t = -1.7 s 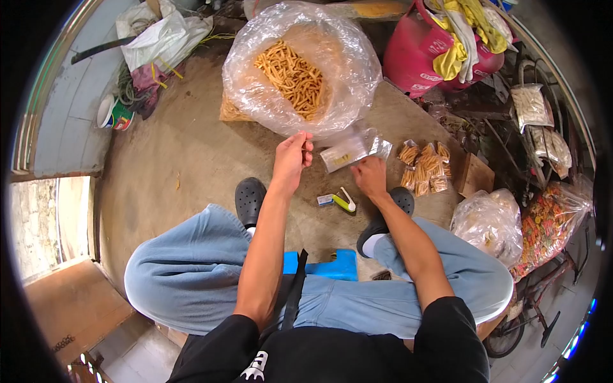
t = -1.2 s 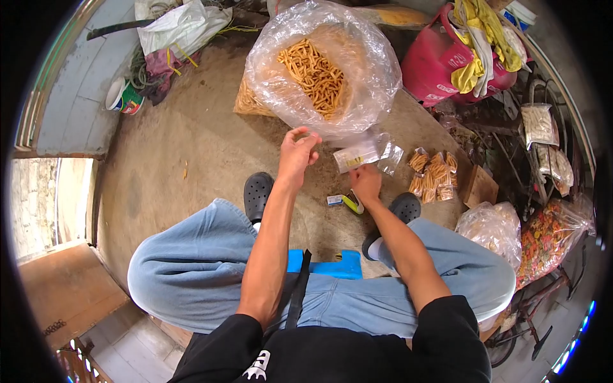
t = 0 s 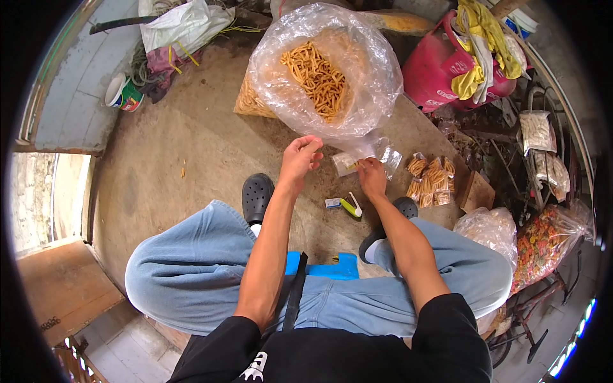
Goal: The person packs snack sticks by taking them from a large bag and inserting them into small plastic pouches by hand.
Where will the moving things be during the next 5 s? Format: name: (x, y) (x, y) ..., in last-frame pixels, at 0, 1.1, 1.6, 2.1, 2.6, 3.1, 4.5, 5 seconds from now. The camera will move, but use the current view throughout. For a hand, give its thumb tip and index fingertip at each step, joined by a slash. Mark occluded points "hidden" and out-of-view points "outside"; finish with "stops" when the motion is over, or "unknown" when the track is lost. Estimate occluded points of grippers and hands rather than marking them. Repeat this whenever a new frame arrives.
small clear plastic pouch: (364, 158) (361, 176) (363, 128) (325, 175) (306, 118) (306, 140) (365, 154) (378, 128)
left hand: (319, 140)/(316, 139) (325, 142)/(321, 141) (345, 115)/(326, 91) (307, 144)/(323, 133) (245, 111)/(249, 91) (234, 112)/(252, 102) (379, 168)/(383, 115) (348, 136)/(357, 130)
right hand: (359, 168)/(359, 161) (367, 166)/(368, 168) (377, 107)/(376, 108) (346, 175)/(342, 170) (357, 142)/(341, 129) (384, 144)/(372, 134) (369, 119)/(410, 163) (431, 104)/(414, 140)

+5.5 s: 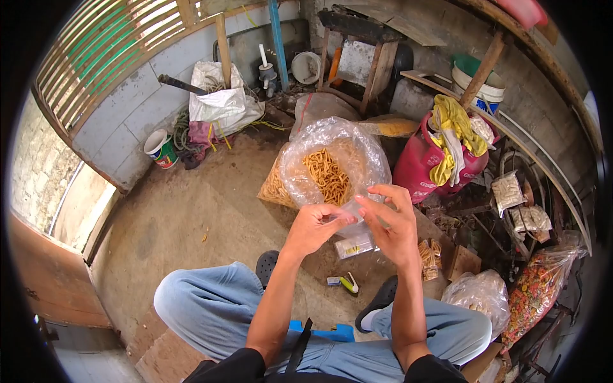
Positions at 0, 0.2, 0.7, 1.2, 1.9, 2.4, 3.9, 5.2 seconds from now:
small clear plastic pouch: (351, 216) (350, 219) (343, 224) (341, 208) (332, 202) (354, 239) (336, 215) (321, 209)
left hand: (346, 219)/(351, 217) (348, 223)/(350, 220) (338, 230)/(340, 224) (329, 199)/(329, 201) (310, 186)/(309, 199) (363, 252)/(364, 215) (344, 220)/(340, 209) (336, 216)/(328, 201)
right hand: (367, 212)/(362, 196) (367, 214)/(363, 204) (360, 223)/(360, 217) (362, 208)/(353, 208) (361, 205)/(351, 192) (354, 229)/(352, 235) (342, 179)/(342, 177) (342, 183)/(340, 178)

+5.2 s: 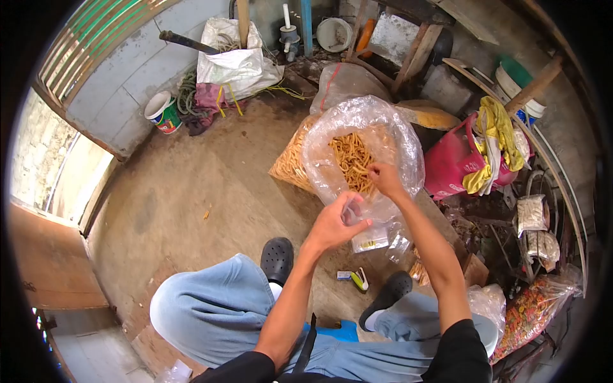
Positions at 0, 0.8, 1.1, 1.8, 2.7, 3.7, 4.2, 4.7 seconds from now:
small clear plastic pouch: (352, 213) (375, 234) (375, 234) (376, 243) (388, 211) (370, 209) (364, 212) (341, 203)
small bunch of yellow snack sticks: (367, 172) (400, 225) (391, 231) (380, 248) (386, 211) (366, 219) (359, 214) (338, 211)
left hand: (369, 224)/(361, 203) (392, 256)/(376, 220) (390, 252)/(376, 215) (396, 256)/(382, 221) (343, 201)/(375, 198) (362, 213)/(365, 192) (355, 211)/(367, 199) (324, 194)/(343, 185)
right hand: (371, 173)/(368, 167) (426, 222)/(419, 215) (414, 230)/(410, 224) (396, 251)/(396, 241) (418, 226)/(416, 216) (396, 235)/(400, 225) (388, 234)/(395, 239) (386, 234)/(387, 236)

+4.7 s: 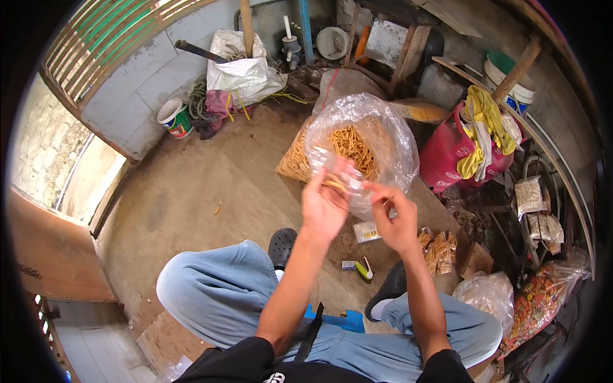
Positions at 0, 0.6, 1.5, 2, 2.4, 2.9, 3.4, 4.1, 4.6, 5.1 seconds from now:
small clear plastic pouch: (336, 175) (320, 177) (316, 170) (319, 170) (332, 167) (355, 171) (355, 175) (350, 169) (360, 175) (360, 172)
small bunch of yellow snack sticks: (334, 183) (316, 183) (317, 174) (320, 175) (328, 172) (356, 181) (347, 181) (342, 178) (353, 182) (355, 179)
yellow snack stick: hidden hidden hidden hidden (378, 160) (377, 172) (363, 182) (346, 174) hidden hidden
yellow snack stick: hidden hidden hidden hidden (390, 148) (393, 170) (384, 176) (386, 177) (372, 180) (358, 173)
left hand: (321, 168)/(338, 160) (302, 172)/(308, 168) (306, 165)/(311, 163) (310, 167)/(315, 164) (316, 166)/(321, 164) (343, 172)/(350, 172) (350, 174)/(350, 169) (342, 169)/(341, 165) (364, 179)/(364, 170) (363, 180)/(362, 171)
right hand: (377, 199)/(377, 198) (377, 176)/(373, 169) (368, 170)/(368, 167) (357, 181)/(356, 180) (388, 157)/(387, 154) (388, 177)/(391, 168) (378, 186)/(380, 176) (399, 195)/(403, 186) (385, 193)/(389, 182) (387, 188)/(387, 178)

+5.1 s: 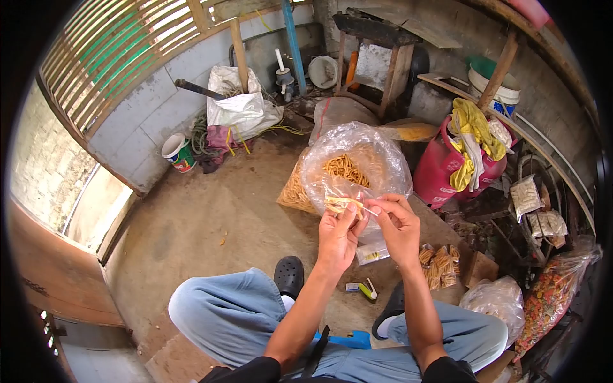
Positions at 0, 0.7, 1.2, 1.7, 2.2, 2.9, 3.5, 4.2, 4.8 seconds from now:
small clear plastic pouch: (347, 199) (359, 201) (353, 195) (354, 196) (352, 194) (351, 197) (323, 193) (313, 196) (317, 197)
small bunch of yellow snack sticks: (343, 206) (357, 207) (353, 204) (350, 204) (350, 204) (350, 207) (317, 201) stops
yellow snack stick: (345, 200) (356, 201) (355, 195) (347, 195) (353, 191) (347, 198) (315, 194) stops
left hand: (350, 206)/(350, 198) (338, 202)/(356, 187) (325, 198)/(342, 191) (327, 200)/(341, 192) (345, 203)/(347, 194) (333, 199)/(345, 191) (301, 195)/(309, 189) (299, 198)/(305, 194) (303, 197)/(310, 194)
right hand: (373, 211)/(372, 202) (374, 212)/(376, 198) (378, 212)/(379, 203) (372, 216)/(373, 203) (367, 220)/(370, 196) (380, 220)/(369, 202) (378, 200)/(378, 196) (357, 184)/(354, 179) (364, 186)/(362, 184)

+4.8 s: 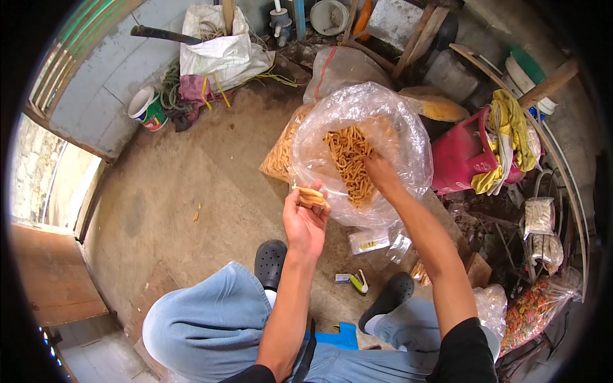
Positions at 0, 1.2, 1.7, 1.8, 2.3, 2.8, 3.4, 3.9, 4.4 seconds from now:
small clear plastic pouch: (315, 191) (347, 204) (373, 223) (376, 223) (384, 232) (375, 230) (330, 206) stops
small bunch of yellow snack sticks: (310, 199) (336, 214) (370, 235) (373, 235) (380, 244) (368, 239) (319, 213) stops
yellow snack stick: (309, 191) (335, 205) hidden hidden hidden hidden hidden hidden hidden
yellow snack stick: hidden (407, 214) (380, 223) (380, 224) (382, 229) (370, 224) (318, 200) stops
left hand: (296, 191)/(305, 187) (316, 205)/(327, 199) (351, 230)/(368, 215) (356, 233)/(372, 218) (370, 243)/(387, 231) (353, 234)/(371, 221) (302, 214)/(320, 196) (303, 209)/(324, 193) (306, 212)/(327, 196)
right hand: (371, 167)/(369, 163) (428, 216)/(426, 210) (399, 241)/(403, 232) (402, 240)/(407, 231) (405, 245)/(405, 236) (405, 246)/(402, 236) (366, 195)/(362, 187) (357, 201)/(355, 197) (365, 202)/(365, 201)

